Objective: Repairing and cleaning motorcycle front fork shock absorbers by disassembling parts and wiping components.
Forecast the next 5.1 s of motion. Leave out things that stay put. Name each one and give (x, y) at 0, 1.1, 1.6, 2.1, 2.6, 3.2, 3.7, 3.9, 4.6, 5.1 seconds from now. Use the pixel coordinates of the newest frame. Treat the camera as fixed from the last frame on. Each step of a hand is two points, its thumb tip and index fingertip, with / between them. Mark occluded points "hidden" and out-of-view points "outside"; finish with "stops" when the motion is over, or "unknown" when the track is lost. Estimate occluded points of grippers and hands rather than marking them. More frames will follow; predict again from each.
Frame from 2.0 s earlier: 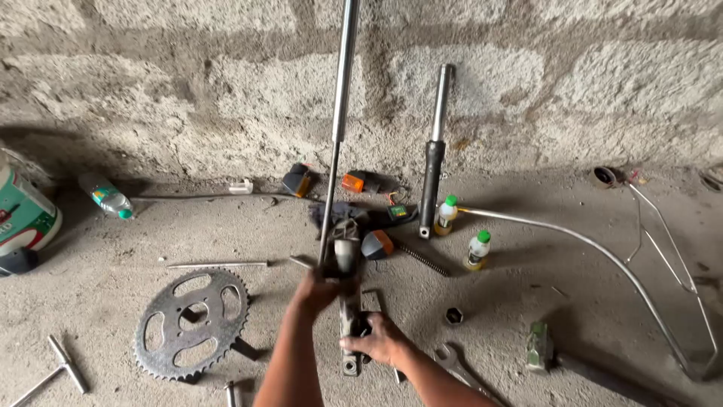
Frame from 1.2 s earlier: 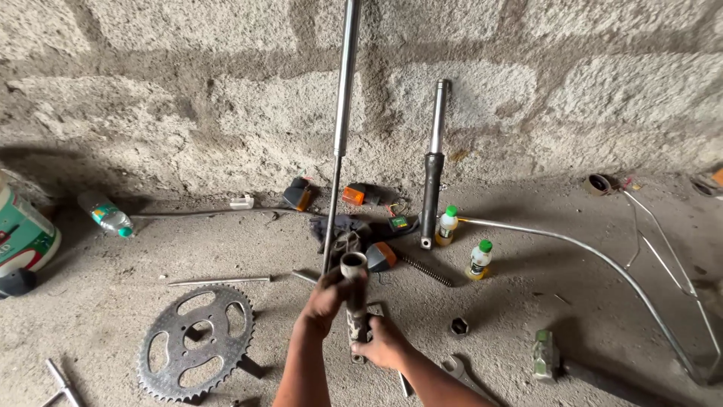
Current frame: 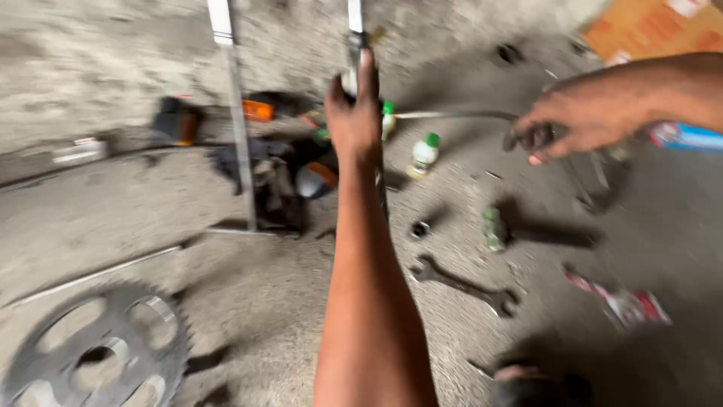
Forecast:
silver fork outer tube: (371, 136) hidden (404, 202) (279, 256) (227, 284) (229, 279) (228, 282) (232, 276) (247, 267) (240, 251)
green and yellow screwdriver: hidden outside (708, 403) (445, 14) (265, 103) (273, 114) (237, 108) (260, 105) (256, 108) (290, 125)
right hand: (530, 166)/(510, 144) outside outside (434, 32)/(436, 16) (245, 103)/(254, 83) (253, 131)/(255, 98) (218, 136)/(210, 122) (249, 121)/(255, 89) (240, 130)/(238, 114) (274, 127)/(273, 130)

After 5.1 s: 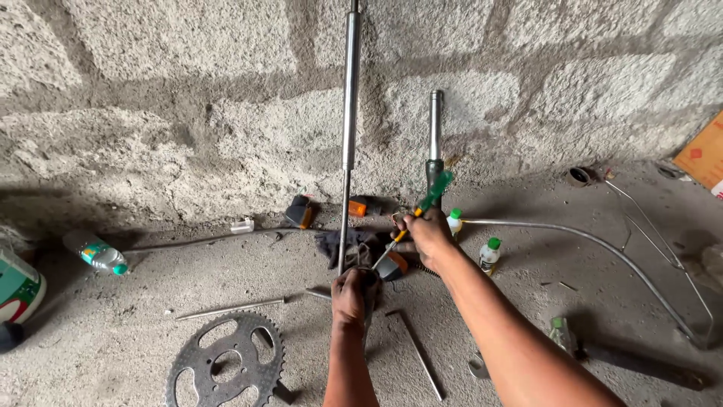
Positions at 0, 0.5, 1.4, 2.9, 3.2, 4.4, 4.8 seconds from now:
silver fork outer tube: (368, 300) (367, 290) (368, 299) (368, 264) (355, 278) (398, 289) (389, 282)
green and yellow screwdriver: (416, 215) (416, 282) (420, 228) (453, 324) stops
left hand: (357, 271)/(364, 273) (357, 263)/(352, 267) (331, 255)/(363, 266) (325, 196)/(362, 208) (303, 215)/(330, 212) (402, 240)/(413, 255) (370, 227)/(392, 245)
right hand: (405, 215)/(404, 217) (424, 250)/(414, 254) (398, 238)/(412, 246) (401, 352)/(388, 337) (383, 369)/(381, 356) (406, 289)/(400, 290) (410, 301)/(410, 299)

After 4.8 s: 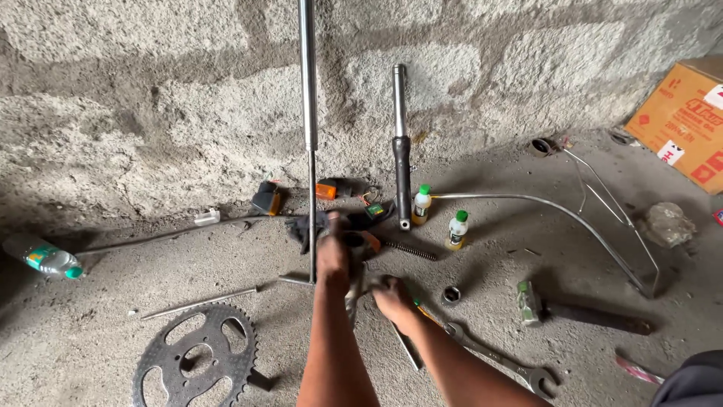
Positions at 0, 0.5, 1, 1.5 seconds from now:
silver fork outer tube: (355, 271) (350, 292) (363, 275) (459, 249)
left hand: (330, 216)/(356, 232) (339, 247)/(344, 252) (373, 222)/(364, 219) (501, 244)/(462, 228)
right hand: (380, 287)/(380, 285) (409, 297)/(415, 292) (373, 227)/(365, 234) (483, 235)/(463, 232)

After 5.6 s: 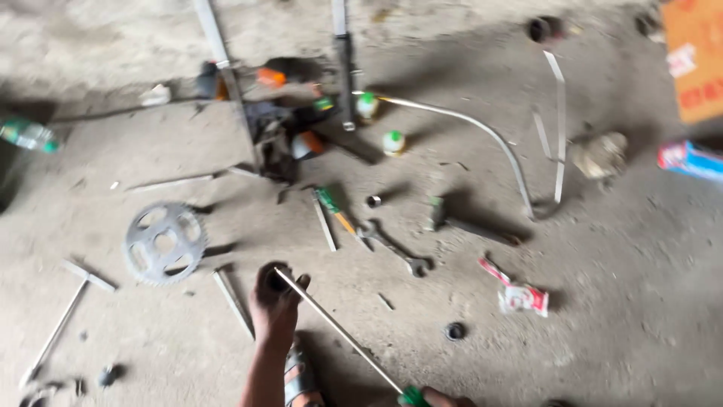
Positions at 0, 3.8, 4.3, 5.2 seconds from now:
silver fork outer tube: (277, 280) hidden hidden (238, 242)

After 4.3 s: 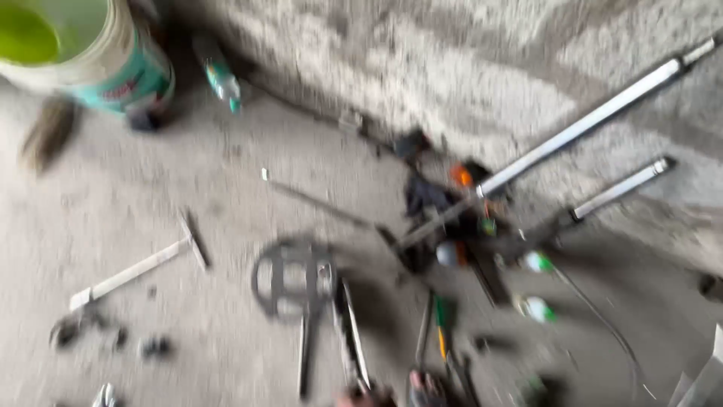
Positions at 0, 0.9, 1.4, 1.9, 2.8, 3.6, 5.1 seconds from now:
silver fork outer tube: hidden (331, 300) (351, 273) (378, 251) (377, 245) (376, 224) (329, 225)
long green-handled screwdriver: hidden (370, 300) (370, 333) (370, 399) stops
dirty brown rag: (418, 249) (418, 249) (418, 249) (418, 249) (418, 249) (426, 329) (437, 323)

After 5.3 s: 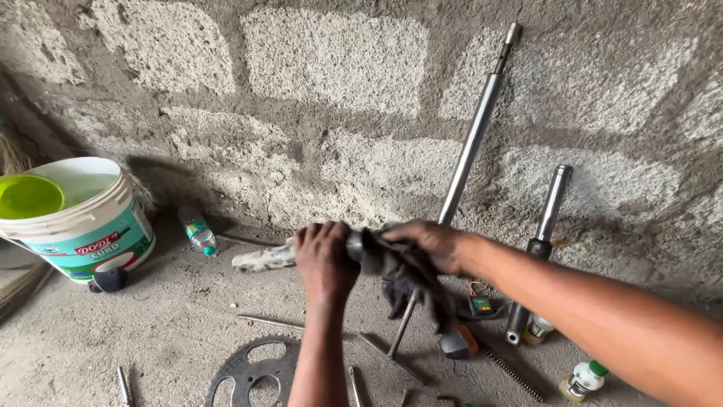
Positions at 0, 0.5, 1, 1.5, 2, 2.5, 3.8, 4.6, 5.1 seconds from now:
silver fork outer tube: (299, 253) (333, 293) (300, 232) (349, 291) (323, 299) (350, 297) (382, 389) (393, 406) hidden
dirty brown rag: (412, 271) (424, 260) (419, 258) (420, 238) (384, 245) (382, 252) (428, 364) stops
left hand: (342, 241)/(346, 237) (379, 279)/(384, 266) (348, 226)/(353, 217) (381, 273)/(383, 269) (380, 258)/(364, 248) (376, 262)/(363, 248) (393, 299)/(385, 297) (407, 375)/(404, 375) outside
right hand: (389, 242)/(382, 252) (417, 249)/(417, 252) (393, 211)/(391, 237) (393, 237)/(400, 236) (365, 242)/(363, 218) (370, 258)/(362, 230) (437, 355)/(428, 340) (460, 355)/(460, 360) outside

